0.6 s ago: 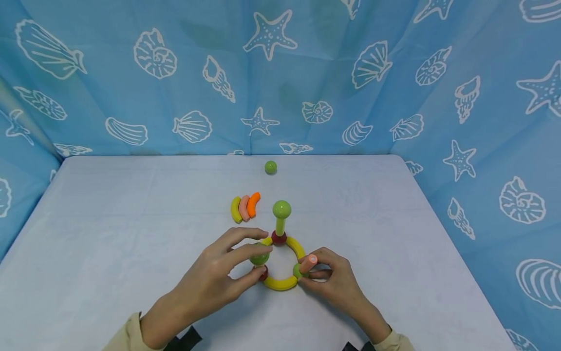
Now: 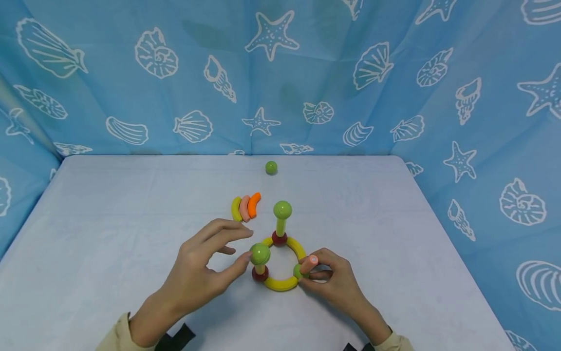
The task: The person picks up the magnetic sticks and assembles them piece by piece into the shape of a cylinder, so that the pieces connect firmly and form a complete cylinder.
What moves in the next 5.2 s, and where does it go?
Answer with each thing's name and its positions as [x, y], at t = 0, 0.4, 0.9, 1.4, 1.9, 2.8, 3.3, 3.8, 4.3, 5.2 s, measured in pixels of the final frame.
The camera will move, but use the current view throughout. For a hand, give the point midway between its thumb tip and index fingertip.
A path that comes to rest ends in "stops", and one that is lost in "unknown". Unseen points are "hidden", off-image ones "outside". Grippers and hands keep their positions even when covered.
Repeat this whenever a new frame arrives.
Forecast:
left hand: [258, 245] [247, 238] [236, 229] [236, 221] [236, 208] [241, 201] [242, 204] [242, 205] [241, 204] [235, 206]

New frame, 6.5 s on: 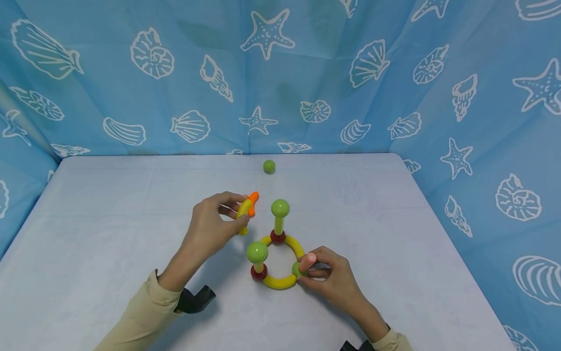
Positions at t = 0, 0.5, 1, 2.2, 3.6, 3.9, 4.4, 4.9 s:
yellow curved magnetic stick: [243, 214] [245, 216] [249, 220] [254, 221] stops
left hand: [253, 207] [255, 209] [258, 212] [265, 216] [268, 216] [266, 211] [255, 253] [265, 268]

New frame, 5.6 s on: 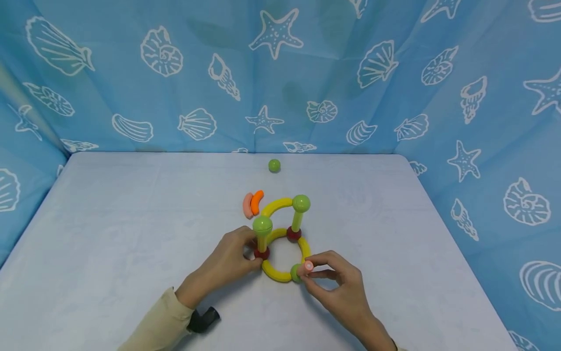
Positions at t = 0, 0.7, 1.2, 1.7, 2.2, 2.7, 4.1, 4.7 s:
magnetic frame with yellow ring base and posts: [286, 245] [286, 244] [287, 244] [293, 241] [294, 241] [296, 242] [297, 249] [293, 248]
yellow curved magnetic stick: [275, 205] [280, 202] [282, 203] [293, 199] [294, 201] [299, 200] [314, 210] [322, 217]
left hand: [269, 252] [269, 250] [271, 247] [278, 236] [277, 237] [279, 235] [288, 278] [273, 263]
right hand: [307, 267] [314, 203] [311, 208] [322, 211] [313, 226] [314, 237] [316, 253] [311, 264]

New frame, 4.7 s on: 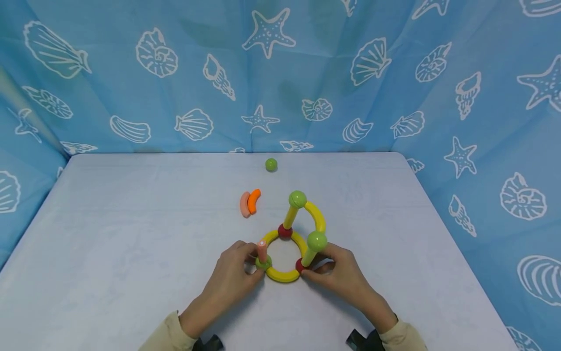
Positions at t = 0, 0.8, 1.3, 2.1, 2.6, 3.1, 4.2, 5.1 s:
yellow curved magnetic stick: [317, 214] [318, 222] [316, 222] [313, 224] stops
left hand: [269, 261] [264, 251] [263, 251] [263, 253] [263, 253] [237, 212] [256, 159] [279, 170]
right hand: [307, 262] [314, 251] [320, 219] [318, 220] stops

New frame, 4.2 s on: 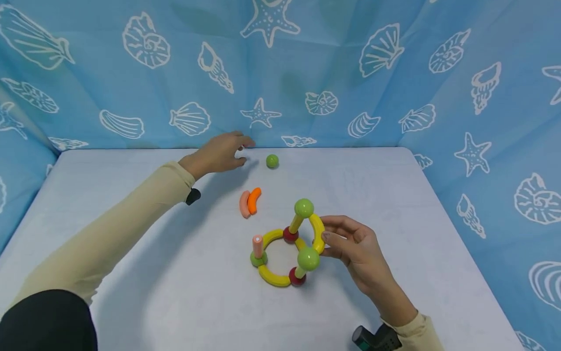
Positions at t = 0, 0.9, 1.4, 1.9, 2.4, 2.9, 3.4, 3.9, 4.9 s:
green magnetic ball: [273, 161] [272, 160] [267, 162] [253, 158] [239, 170] [228, 177] [220, 186] [212, 195] [241, 226]
left hand: [256, 156] [280, 166] [276, 169] [263, 167] [252, 177] [243, 183] [235, 192] [228, 201] [254, 233]

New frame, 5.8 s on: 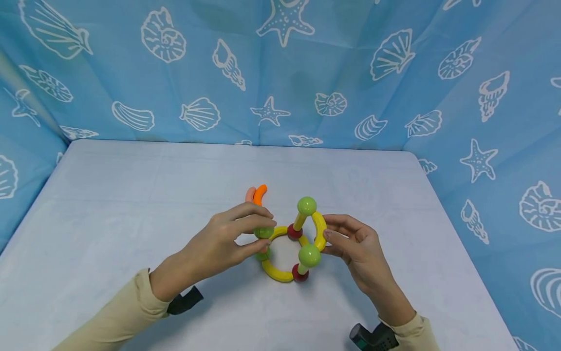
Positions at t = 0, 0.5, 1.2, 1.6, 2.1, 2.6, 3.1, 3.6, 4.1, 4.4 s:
pink curved magnetic stick: [250, 196] [250, 196] [250, 196] [250, 196] [250, 196] [253, 204] [245, 206] [245, 206] [247, 205] [249, 204]
left hand: [276, 236] [274, 233] [242, 201] [245, 195] [255, 188] [256, 192] [253, 197] [255, 196] [256, 195] [259, 194]

